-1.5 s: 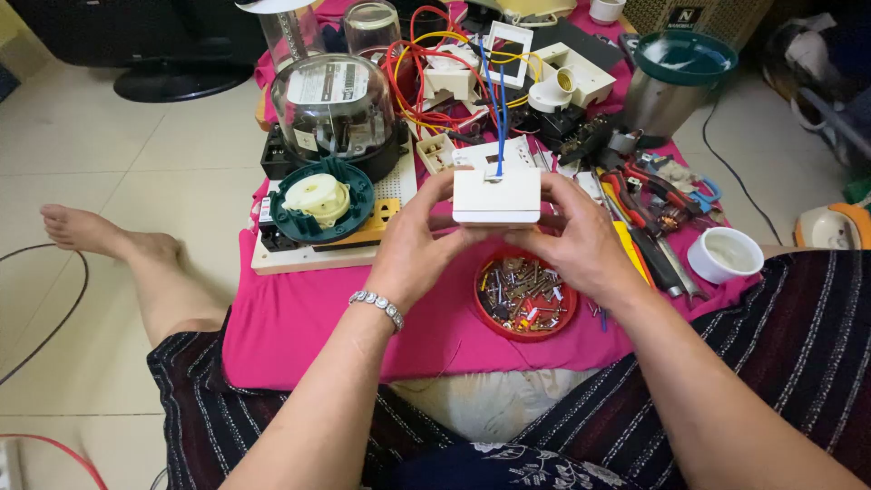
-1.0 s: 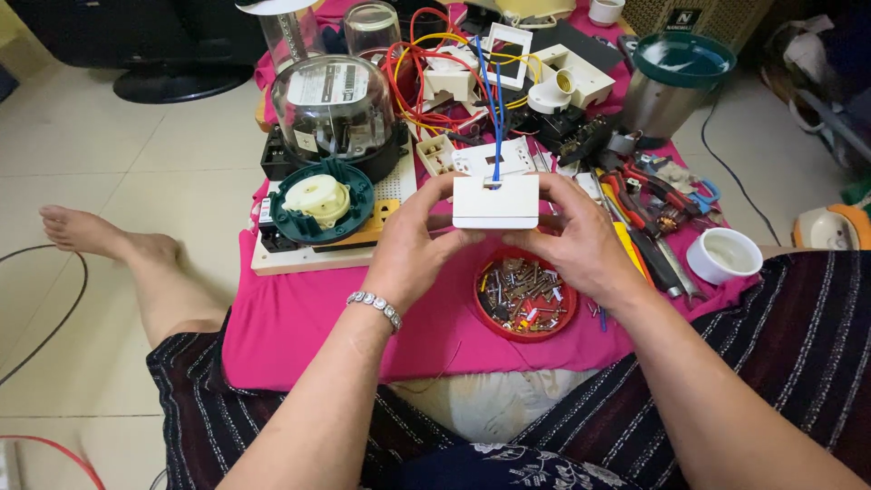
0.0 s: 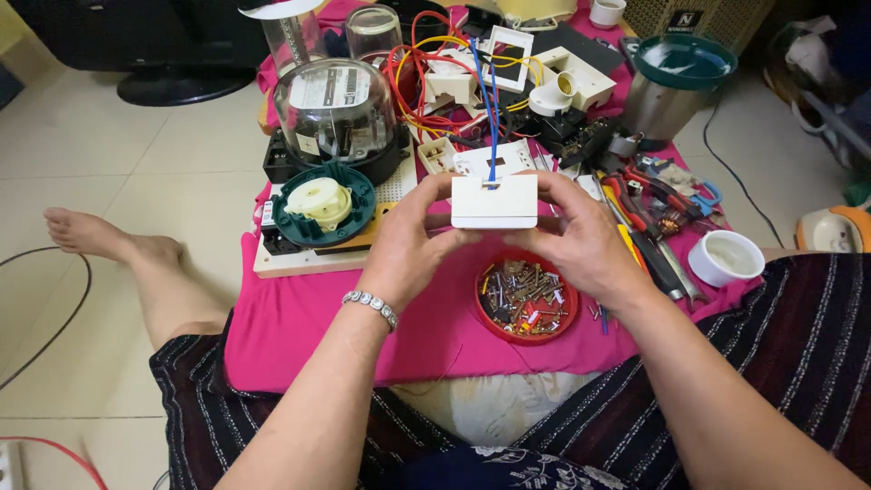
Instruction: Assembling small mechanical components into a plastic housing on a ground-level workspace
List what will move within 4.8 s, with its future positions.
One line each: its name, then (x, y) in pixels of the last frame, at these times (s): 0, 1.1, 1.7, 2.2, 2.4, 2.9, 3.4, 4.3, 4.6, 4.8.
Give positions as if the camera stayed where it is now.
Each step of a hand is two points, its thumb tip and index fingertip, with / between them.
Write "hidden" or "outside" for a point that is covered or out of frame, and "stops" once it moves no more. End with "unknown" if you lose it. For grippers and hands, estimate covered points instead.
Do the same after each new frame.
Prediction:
white socket box with blue wires: (494, 201) (502, 201) (471, 230) (467, 231) (467, 239) (475, 267) (476, 271) (481, 270) (484, 265) (496, 238)
left hand: (485, 234)/(466, 177) (455, 218)/(446, 169) (434, 173)/(466, 198) (437, 175)/(424, 193) (447, 175)/(435, 196) (479, 192)/(469, 211) (459, 195)/(472, 229) (489, 177)/(464, 227) (464, 186)/(488, 227) (478, 179)/(483, 234)
right hand: (500, 240)/(511, 181) (506, 236)/(520, 171) (491, 242)/(483, 173) (503, 207)/(491, 197) (508, 199)/(487, 201) (510, 192)/(486, 224) (505, 200)/(489, 228) (511, 191)/(494, 213) (519, 186)/(500, 208) (552, 168)/(516, 199)

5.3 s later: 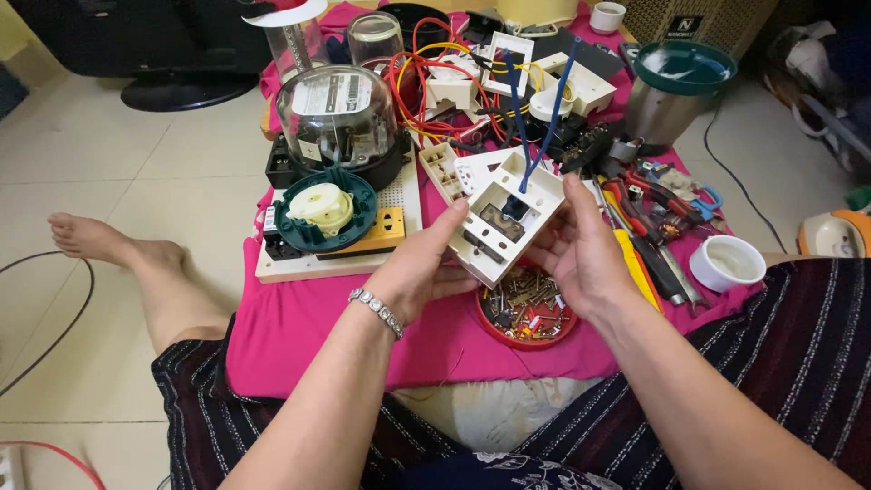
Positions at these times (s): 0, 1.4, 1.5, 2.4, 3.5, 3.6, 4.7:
white socket box with blue wires: (508, 218) (465, 217) (471, 216) (482, 208) stops
left hand: (464, 195)/(463, 231) (430, 176)/(443, 216) (439, 173)/(448, 210) (484, 236)/(474, 177) (484, 235)/(472, 181) (483, 235)/(471, 182) (466, 238)/(456, 173)
right hand: (575, 170)/(538, 193) (482, 253)/(479, 195) (484, 246)/(489, 187) (489, 241)/(512, 179) (490, 238)/(504, 182) (490, 238)/(505, 183) (499, 241)/(505, 182)

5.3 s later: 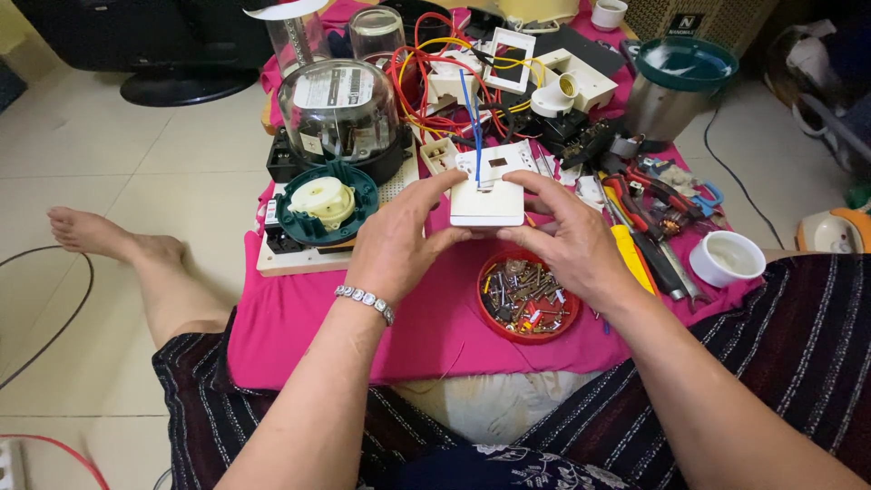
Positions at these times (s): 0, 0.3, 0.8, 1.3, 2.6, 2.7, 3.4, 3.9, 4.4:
white socket box with blue wires: (486, 201) (486, 202) (509, 178) (519, 166) (562, 147) (556, 148) (538, 185) (540, 183) (447, 126)
left hand: (463, 237)/(462, 173) (464, 237)/(461, 178) (492, 210)/(481, 141) (487, 203)/(480, 119) (523, 208)/(487, 145) (516, 211)/(488, 146) (544, 234)/(513, 174) (524, 224)/(485, 195) (456, 171)/(399, 152)
right hand: (504, 233)/(508, 175) (504, 234)/(510, 176) (514, 225)/(535, 169) (520, 221)/(527, 181) (542, 201)/(507, 193) (540, 197)/(506, 196) (597, 154)/(538, 170) (576, 165)/(543, 161) (518, 201)/(511, 192)

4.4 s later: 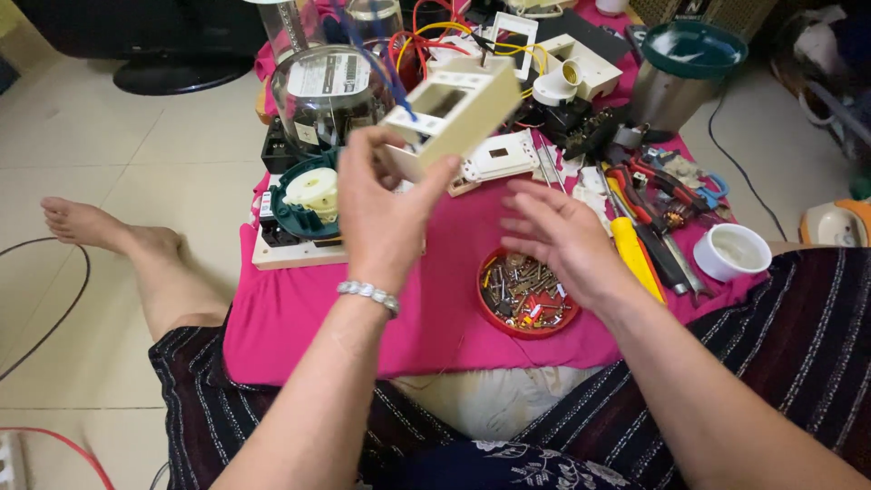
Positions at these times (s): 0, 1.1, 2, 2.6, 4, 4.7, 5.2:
white socket box with blue wires: (452, 117) (197, 149) (324, 191) (352, 185) stops
dark green round plastic housing: (310, 203) (312, 208) (481, 207) (485, 223) (500, 221) stops
cream round gear cover: (313, 188) (302, 197) (472, 195) (475, 215) (493, 213) (490, 212) (484, 213)
left hand: (460, 164)/(402, 145) (215, 173)/(155, 184) (327, 238)/(275, 202) (332, 219)/(303, 171) (504, 254)/(489, 203) (493, 267)/(488, 220) (476, 261)/(474, 227)
right hand: (524, 196)/(515, 186) (367, 203)/(370, 196) (536, 206)/(527, 203) (531, 219)/(525, 216) (550, 242)/(549, 236) (544, 244)/(544, 222) (542, 260)/(537, 256)

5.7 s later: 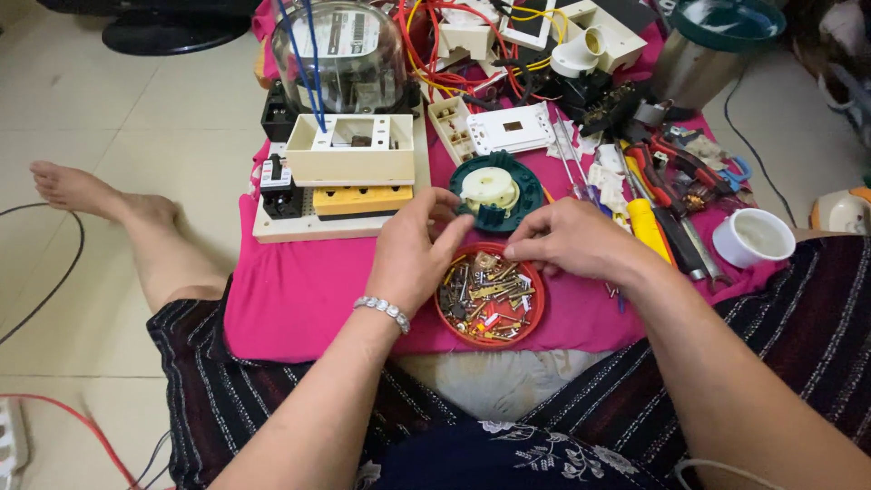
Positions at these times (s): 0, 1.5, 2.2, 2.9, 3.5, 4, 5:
dark green round plastic housing: (495, 193) (511, 240) (517, 255) (507, 256) stops
red dish of screws: (490, 295) (404, 278) (391, 274) stops
cream round gear cover: (487, 186) (501, 237) (505, 252) (474, 212) (453, 188) stops
cream ring gear casing: hidden hidden hidden (510, 257) (505, 256) (505, 255) (584, 285)
white gear carrier disc: hidden hidden hidden (510, 252) (504, 252) (504, 252) (584, 284)
left hand: (470, 222)/(459, 207) (417, 228)/(422, 219) (498, 286)/(495, 228) (479, 215)/(468, 192) (445, 198)/(449, 180) (448, 202)/(450, 182) (454, 206)/(455, 189)
right hand: (508, 260)/(515, 257) (556, 233)/(535, 209) (522, 248)/(522, 240) (524, 207)/(527, 212) (514, 257)/(523, 238) (509, 251)/(516, 242) (596, 270)/(584, 270)

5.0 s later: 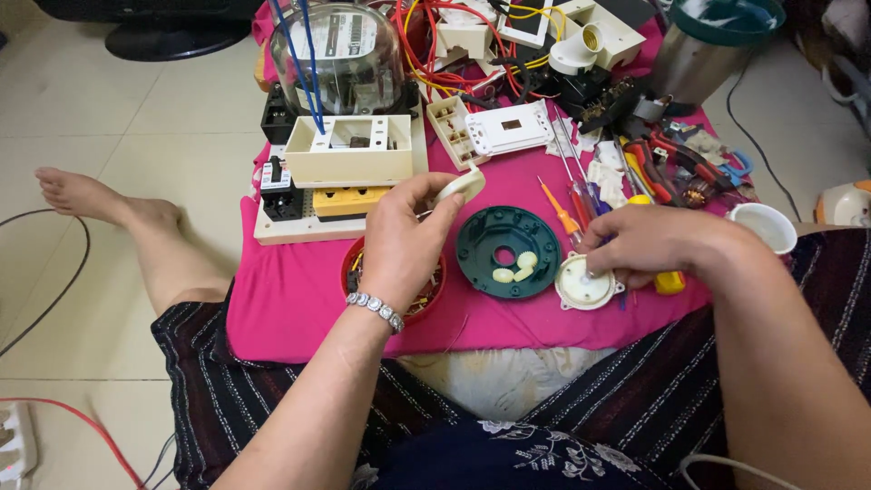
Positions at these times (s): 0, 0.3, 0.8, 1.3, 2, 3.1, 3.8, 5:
dark green round plastic housing: (508, 253) (508, 253) (504, 224) (521, 187) (537, 138) (487, 179) stops
cream round gear cover: (460, 188) (457, 187) (458, 183) (491, 248) (490, 257) hidden (479, 254) hidden
cream ring gear casing: (587, 282) (582, 280) (582, 280) (582, 280) (582, 280) (578, 275) (579, 279) (505, 231)
white gear carrier disc: (587, 280) (582, 279) (582, 279) (582, 279) (582, 279) (580, 273) (580, 279) (540, 274)
small cream gear: (502, 275) (502, 275) (500, 245) (507, 205) hidden hidden hidden hidden
small cream gear: (523, 274) (523, 274) (516, 244) (525, 210) (507, 228) (507, 228) (507, 228) hidden
small cream gear: (527, 260) (527, 260) (526, 229) (538, 197) (519, 228) (519, 228) (519, 228) hidden
left hand: (454, 204)/(456, 187) (452, 202)/(454, 186) (458, 190)/(457, 177) (489, 266)/(489, 257) (490, 278)/(484, 274) (527, 259)/(525, 237) (600, 327)/(565, 234) (519, 255)/(489, 208)
right hand: (599, 266)/(586, 267) (572, 226)/(580, 233) (542, 219)/(547, 216) (558, 189)/(564, 179) (566, 167)/(581, 157) (565, 299)/(578, 256) (572, 264)/(574, 263) (544, 262)/(543, 256)

